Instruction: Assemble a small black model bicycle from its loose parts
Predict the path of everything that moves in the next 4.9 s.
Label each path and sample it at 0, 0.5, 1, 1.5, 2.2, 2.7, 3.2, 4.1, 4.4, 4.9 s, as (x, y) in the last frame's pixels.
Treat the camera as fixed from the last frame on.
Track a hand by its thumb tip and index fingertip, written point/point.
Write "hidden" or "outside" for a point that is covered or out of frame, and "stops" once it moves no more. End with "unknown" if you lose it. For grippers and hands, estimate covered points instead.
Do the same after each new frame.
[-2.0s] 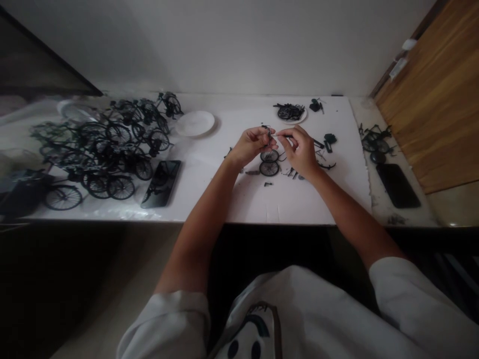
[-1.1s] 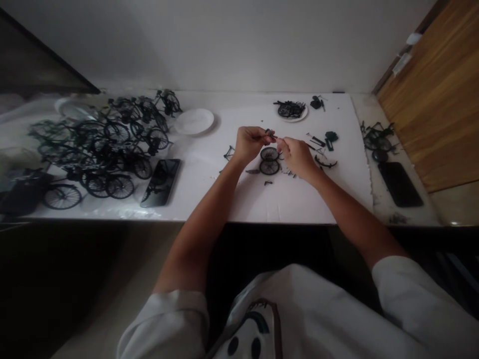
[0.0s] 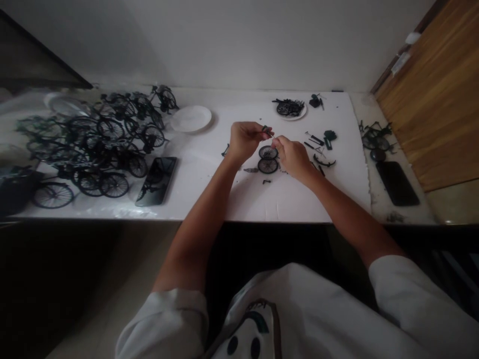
small black screwdriver: (277, 141) (277, 141) (282, 137) (288, 135) (286, 140) (286, 141) (286, 141) (290, 135) (293, 133) (294, 130)
left hand: (274, 132)/(267, 136) (275, 136)/(267, 139) (278, 134)/(271, 135) (275, 128)/(271, 133) (269, 128)/(270, 137) (268, 131)/(267, 138) (268, 134)/(270, 138) (274, 141)/(276, 128) stops
right hand: (274, 141)/(272, 147) (271, 132)/(274, 153) (277, 132)/(278, 146) (271, 141)/(276, 136) (268, 144)/(271, 140) (267, 146)/(271, 140) (269, 144)/(272, 136) (277, 136)/(276, 132) (280, 134)/(280, 131) (281, 130)/(281, 129)

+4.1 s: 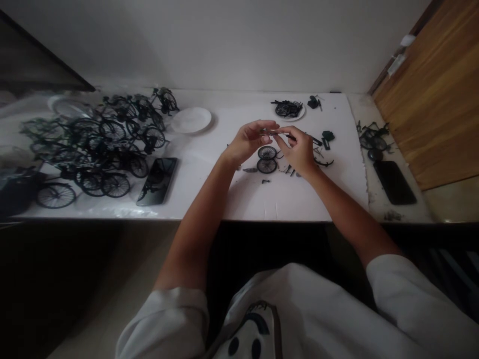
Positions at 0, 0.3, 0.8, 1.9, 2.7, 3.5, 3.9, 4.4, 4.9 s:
miniature bicycle handlebar: (267, 131) (271, 132) (273, 132) (268, 132) (260, 126) (270, 136) (276, 138) (268, 131) (268, 132)
small black screwdriver: (288, 136) (290, 134) (291, 130) (286, 136) (289, 170) (291, 138) (287, 132) (287, 135) (288, 136)
tiny black brake lever: hidden hidden hidden hidden (284, 183) (278, 138) (278, 134) (271, 132) (270, 133)
left hand: (272, 141)/(274, 129) (275, 136)/(274, 132) (274, 133)/(272, 131) (270, 128)/(266, 130) (265, 126)/(263, 128) (272, 133)/(275, 135) (281, 148)/(280, 144) (273, 130)/(269, 133) (274, 133)/(266, 138)
right hand: (275, 136)/(274, 133) (278, 134)/(278, 132) (279, 131)/(279, 130) (273, 133)/(275, 137) (284, 188)/(284, 183) (274, 144)/(280, 144) (274, 125)/(281, 136) (274, 131)/(276, 135) (275, 132)/(275, 137)

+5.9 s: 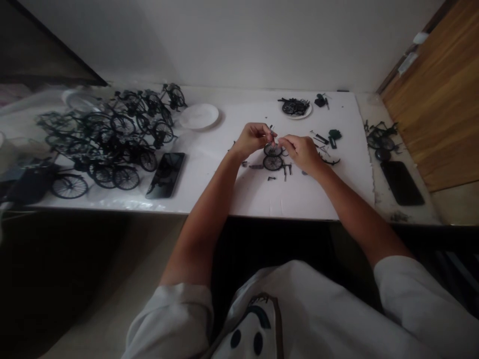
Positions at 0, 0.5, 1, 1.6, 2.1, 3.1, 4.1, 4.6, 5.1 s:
small black screwdriver: (284, 143) (281, 142) (279, 140) (279, 141) (286, 139) (278, 142) (290, 134) (288, 139) (288, 139)
left hand: (275, 140)/(268, 140) (276, 140)/(271, 138) (275, 132)/(268, 134) (278, 133)/(268, 135) (279, 133)/(270, 134) (278, 136)/(269, 137) (276, 136)/(276, 130) (278, 138)/(277, 135) (258, 116)/(255, 125)
right hand: (276, 138)/(279, 148) (277, 132)/(278, 149) (277, 139)/(276, 141) (277, 129)/(277, 149) (276, 133)/(277, 145) (274, 131)/(279, 148) (280, 132)/(283, 131) (274, 138)/(276, 140) (272, 141)/(277, 143)

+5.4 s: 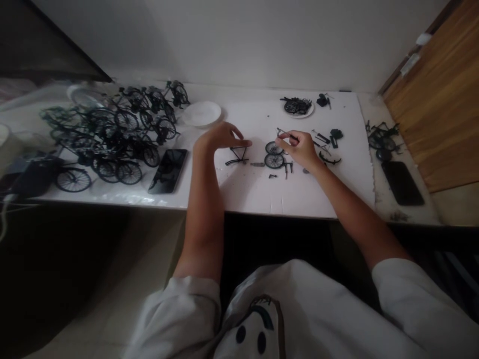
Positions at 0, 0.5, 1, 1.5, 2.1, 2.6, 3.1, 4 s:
black model bicycle frame: (239, 154) (244, 143) (249, 141) (257, 134) (275, 123) (277, 126) (279, 128) (284, 134)
miniature bicycle handlebar: (279, 134) (280, 134) (277, 137) (279, 134) (290, 124) (290, 127) (291, 127) (294, 136)
small black screwdriver: (291, 137) (291, 137) (287, 140) (290, 138) (299, 129) (298, 131) (298, 131) (299, 135)
left hand: (250, 145)/(241, 142) (251, 151)/(244, 148) (244, 157)/(240, 150) (252, 146)/(251, 145) (273, 129)/(268, 131) (272, 134)/(267, 137) (275, 134)/(268, 139) (281, 141)/(273, 145)
right hand: (275, 139)/(280, 141) (275, 137)/(280, 141) (273, 141)/(276, 143) (273, 138)/(278, 143) (286, 124)/(286, 133) (284, 134)/(287, 135) (282, 132)/(289, 135) (286, 146)/(293, 141)

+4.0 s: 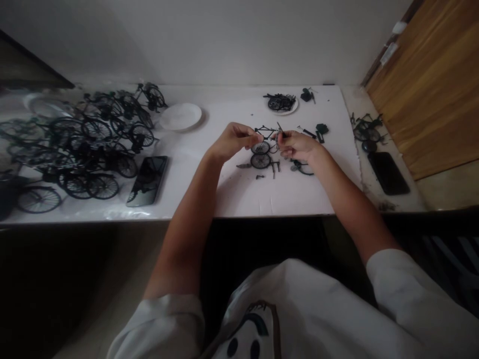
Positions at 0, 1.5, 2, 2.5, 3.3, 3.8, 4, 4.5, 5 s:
black model bicycle frame: (265, 133) (261, 122) (262, 119) (259, 117) (251, 114) (240, 112) (242, 114) (246, 118) (244, 120)
miniature bicycle handlebar: (278, 134) (278, 125) (278, 126) (274, 124) (268, 123) (259, 114) (261, 119) (265, 122) (265, 121)
small black screwdriver: (282, 132) (284, 125) (284, 126) (283, 125) (282, 124) (280, 136) (282, 139) (278, 140) (279, 143)
left hand: (263, 140)/(256, 144) (269, 129)/(259, 136) (269, 129)/(258, 138) (265, 126)/(257, 133) (259, 124)/(257, 131) (253, 123)/(253, 127) (255, 127)/(253, 129) (259, 133)/(257, 131) (261, 133)/(259, 132)
right hand: (270, 144)/(277, 139) (276, 138)/(280, 130) (276, 140)/(281, 131) (265, 124)/(276, 130) (267, 120)/(269, 127) (274, 136)/(273, 138) (275, 138)/(275, 139) (258, 138)/(262, 139) (288, 160)/(300, 156)

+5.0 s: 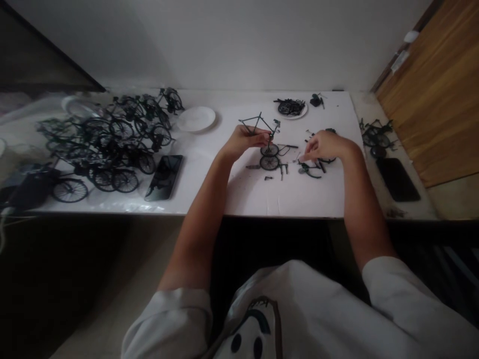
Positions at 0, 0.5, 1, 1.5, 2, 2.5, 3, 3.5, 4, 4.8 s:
black miniature fork with mudguard: (310, 170) (309, 168) (299, 140) (276, 136) (276, 135) (276, 140) stops
right hand: (296, 163)/(308, 159) (305, 179)/(305, 164) (288, 148)/(289, 145) (276, 138)/(279, 133) (276, 136)/(279, 131) (270, 141)/(277, 137) (269, 141)/(274, 137) (270, 140)/(273, 138) (270, 140)/(273, 141) (272, 140)/(279, 122)

